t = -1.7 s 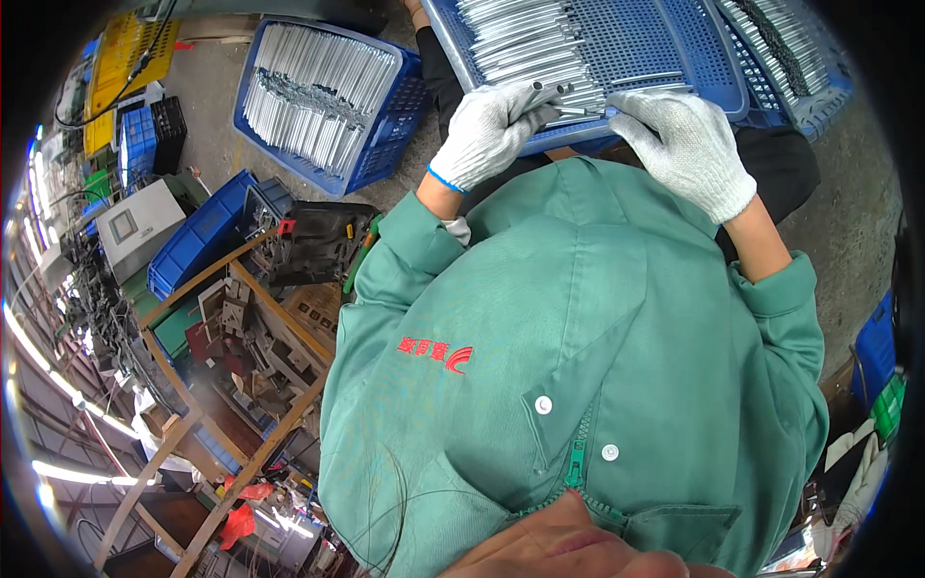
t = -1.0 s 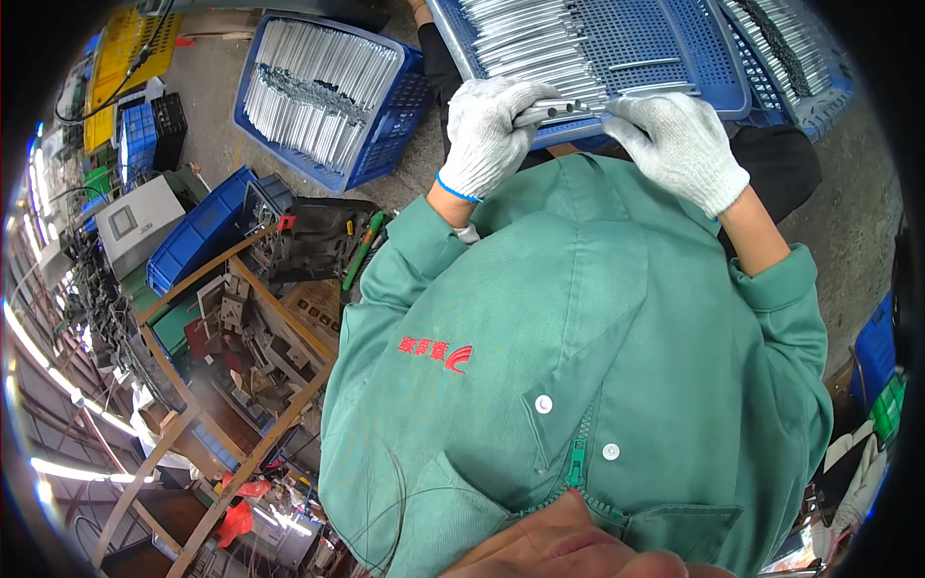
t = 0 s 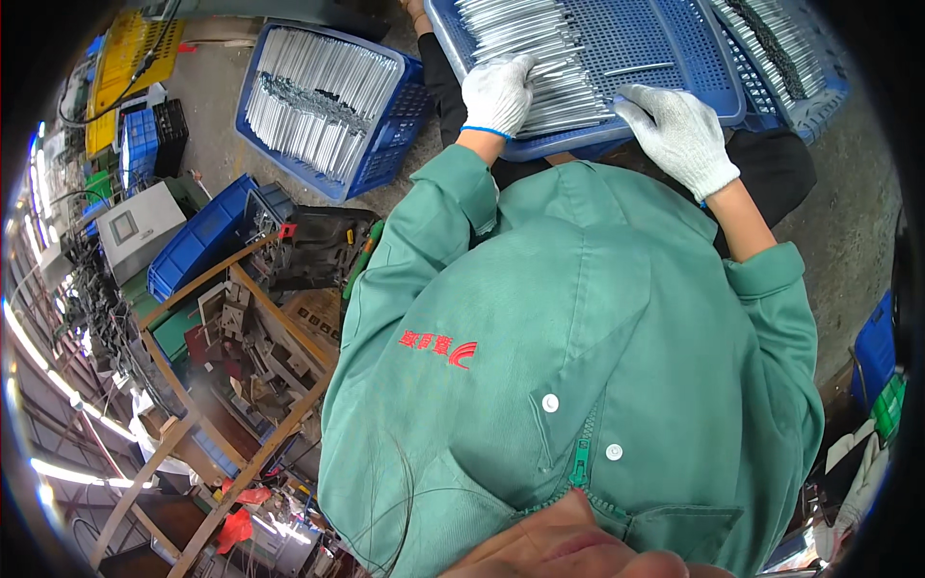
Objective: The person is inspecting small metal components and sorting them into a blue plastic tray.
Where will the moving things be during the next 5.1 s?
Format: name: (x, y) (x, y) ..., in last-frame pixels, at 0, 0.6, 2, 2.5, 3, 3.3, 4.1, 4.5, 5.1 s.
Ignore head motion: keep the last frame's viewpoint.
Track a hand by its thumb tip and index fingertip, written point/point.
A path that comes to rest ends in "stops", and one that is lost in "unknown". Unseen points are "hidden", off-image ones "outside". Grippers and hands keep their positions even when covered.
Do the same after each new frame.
small bunch of silver tubes: (523, 71) (533, 92) (525, 90) (530, 65) (541, 107) (534, 115) (527, 116) (518, 82) (535, 77)
small metal gauge pin: (611, 100) (604, 105) (604, 89) (626, 98) (606, 113) (602, 116) (594, 115) (610, 85) (614, 98)
left hand: (528, 76)/(533, 59) (539, 107)/(535, 107) (538, 97)/(542, 79) (534, 69)/(528, 50) (544, 113)/(556, 112) (554, 118)/(565, 108) (551, 117)/(557, 103) (546, 82)/(549, 72) (546, 84)/(541, 76)
right hand: (620, 105)/(625, 96) (617, 116)/(620, 98) (614, 101)/(617, 86) (636, 104)/(640, 88) (619, 122)/(621, 104) (620, 120)/(624, 103) (606, 118)/(612, 113) (616, 97)/(622, 81) (621, 103)/(627, 92)

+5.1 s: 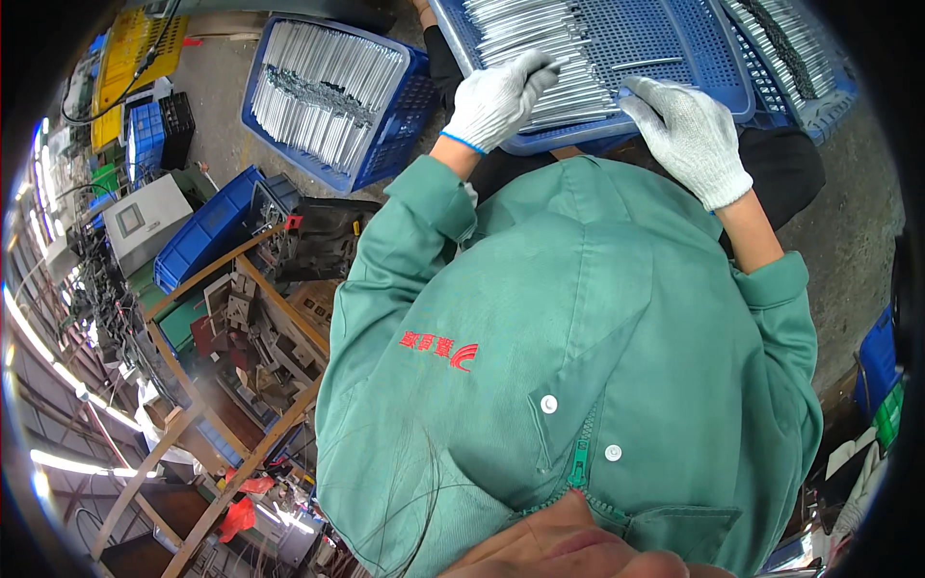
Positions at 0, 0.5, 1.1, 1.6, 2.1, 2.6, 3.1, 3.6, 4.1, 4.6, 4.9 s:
blue perforated plastic tray: (593, 42) (593, 42) (593, 42) (593, 42) (593, 42) (603, 38) (611, 34) (604, 37) (590, 38) stops
small bunch of silver tubes: (538, 71) (534, 100) (517, 102) (517, 102) (530, 59) hidden hidden hidden hidden hidden hidden
bunch of silver tubes: (663, 91) (663, 91) (663, 91) (663, 91) (663, 91) (663, 91) (658, 101) (682, 105) (613, 16) (530, 28) (519, 71)
small metal gauge pin: (617, 92) (600, 109) (598, 106) (591, 108) (671, 69) (725, 49) hidden hidden hidden hidden (619, 89)
left hand: (548, 78)/(544, 69) (561, 110)/(566, 102) (563, 109)/(563, 97) (564, 114)/(558, 103) (552, 64)/(550, 54) (629, 63)/(629, 37) (669, 103)/(639, 88) (703, 127)/(676, 114) outside (560, 11)/(585, 10) (538, 89)/(546, 72)
right hand: (624, 97)/(631, 86) (617, 115)/(619, 96) (611, 111)/(620, 94) (606, 111)/(614, 108) (658, 85)/(659, 78) (734, 68)/(727, 67) (741, 38)/(730, 39) (744, 36)/(734, 39) (659, 112)/(665, 111) (595, 135)/(608, 121) (633, 100)/(636, 87)

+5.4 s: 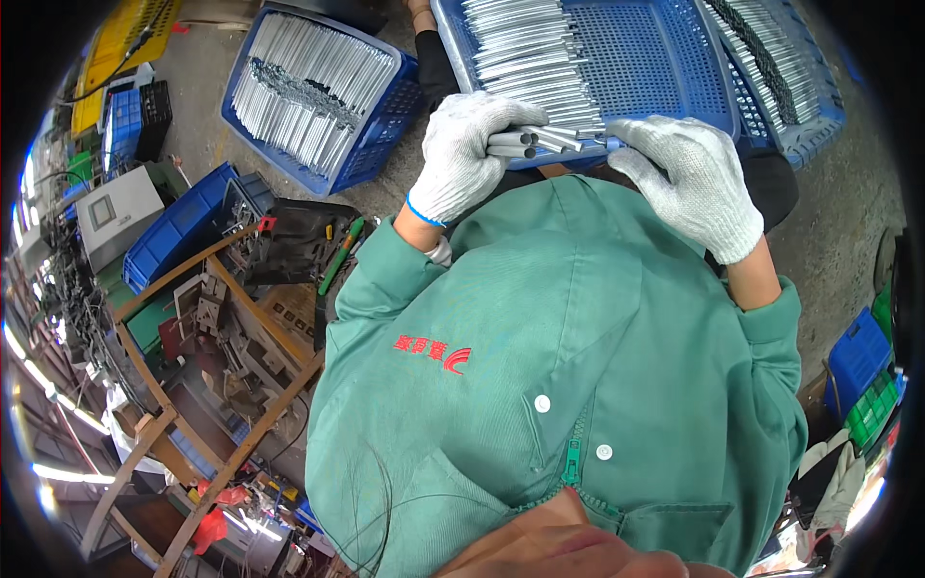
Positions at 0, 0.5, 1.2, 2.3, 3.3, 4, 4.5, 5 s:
bunch of silver tubes: (513, 140) (516, 156) (513, 161) (522, 119) (530, 145) (526, 139) (517, 105) (535, 123)
small metal gauge pin: (603, 140) (589, 152) (591, 139) (618, 138) (605, 145) (598, 135) (622, 128) (609, 142)
left hand: (516, 139)/(540, 118) (523, 153)/(544, 126) (518, 158)/(542, 130) (517, 134)/(538, 114) (536, 147)/(552, 130) (528, 139)/(545, 123) (529, 106)/(530, 89) (547, 143)/(548, 132)
right hand: (618, 152)/(620, 127) (615, 157)/(616, 133) (606, 149)/(615, 130) (630, 147)/(631, 138) (621, 155)/(626, 142) (613, 144)/(614, 143) (635, 135)/(638, 130) (622, 155)/(626, 136)

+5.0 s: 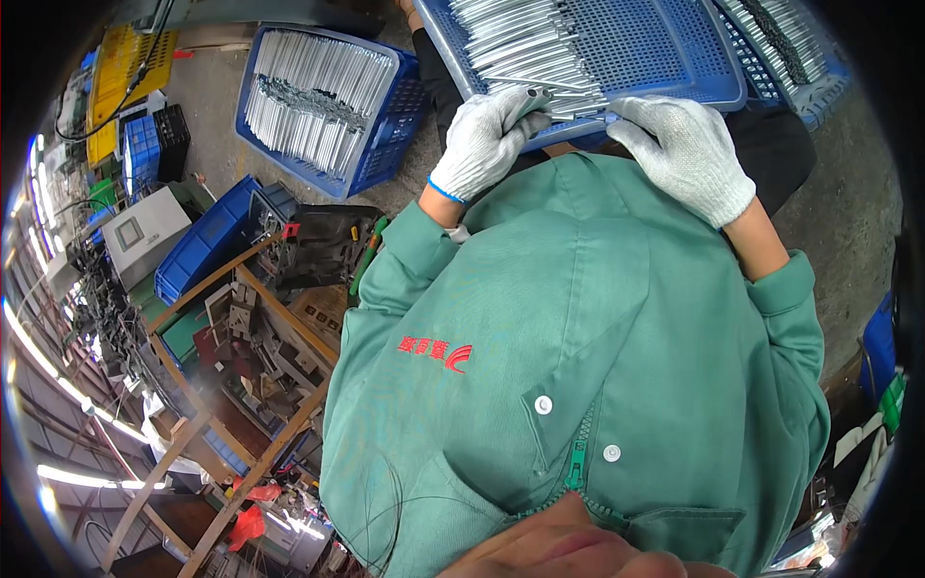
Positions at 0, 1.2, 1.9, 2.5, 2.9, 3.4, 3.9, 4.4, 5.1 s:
bunch of silver tubes: (526, 104) (523, 126) (516, 80) (535, 101) (525, 117) (521, 122) (517, 119) (515, 67) (531, 101)
small metal gauge pin: (604, 114) (592, 111) (613, 102) (602, 109) (596, 111) (588, 118) (582, 116) (607, 93) (597, 109)
left hand: (544, 123)/(543, 112) (534, 125)/(547, 107) (530, 81)/(530, 63) (546, 113)/(542, 114) (549, 124)/(556, 107) (550, 124)/(561, 106) (550, 120)/(554, 99) (532, 68)/(531, 52) (548, 113)/(553, 97)
right hand: (619, 125)/(622, 106) (606, 112)/(614, 108) (626, 104)/(636, 93) (616, 119)/(621, 101) (609, 120)/(616, 107) (602, 118)/(620, 119) (596, 113)/(606, 111) (617, 95)/(625, 90) (611, 119)/(616, 101)

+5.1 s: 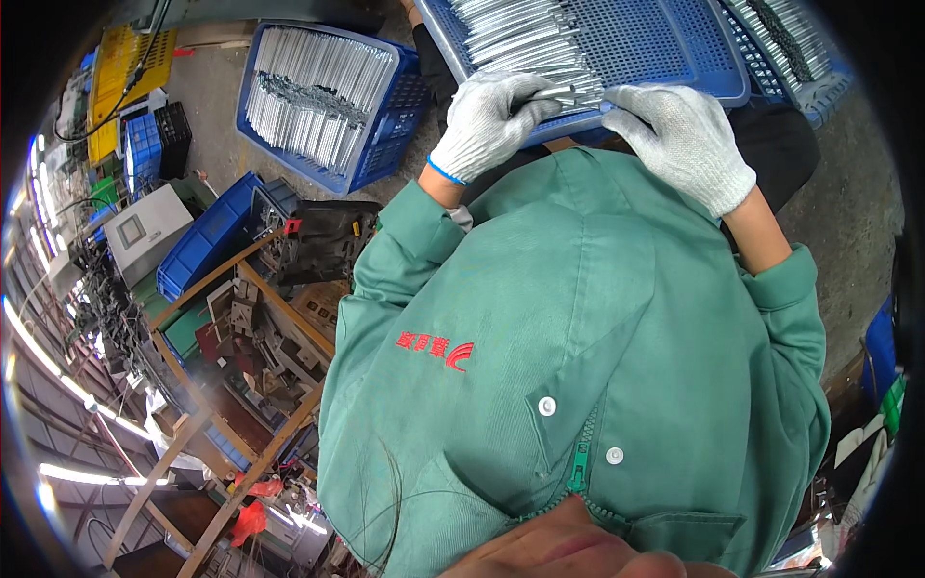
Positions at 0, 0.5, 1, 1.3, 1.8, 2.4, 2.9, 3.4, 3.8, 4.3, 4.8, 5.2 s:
bunch of silver tubes: (532, 95) (513, 102) (511, 104) (511, 105) (515, 59) (527, 85) (520, 98) (512, 98) (513, 97) (521, 84) (516, 87) (519, 70)
small metal gauge pin: (598, 104) (588, 103) (586, 99) (582, 108) (608, 86) (601, 93) (598, 101) (593, 104) (591, 101) (611, 74) (600, 84) (598, 80)
left hand: (549, 108)/(554, 92) (542, 112)/(559, 91) (540, 115)/(555, 95) (539, 113)/(553, 92) (536, 59)/(530, 41) (542, 87)/(550, 83) (561, 108)/(562, 95) (555, 106)/(559, 92) (555, 107)/(557, 91) (547, 96)/(546, 86) (520, 80)/(538, 91) (523, 66)/(534, 70)
right hand: (612, 113)/(618, 96) (606, 104)/(615, 98) (600, 93)/(617, 98) (597, 107)/(607, 102) (619, 85)/(627, 79) (612, 101)/(622, 88) (612, 101)/(622, 83) (606, 109)/(621, 108) (605, 103)/(615, 96) (627, 85)/(629, 70) (610, 90)/(612, 77) (609, 85)/(614, 76)

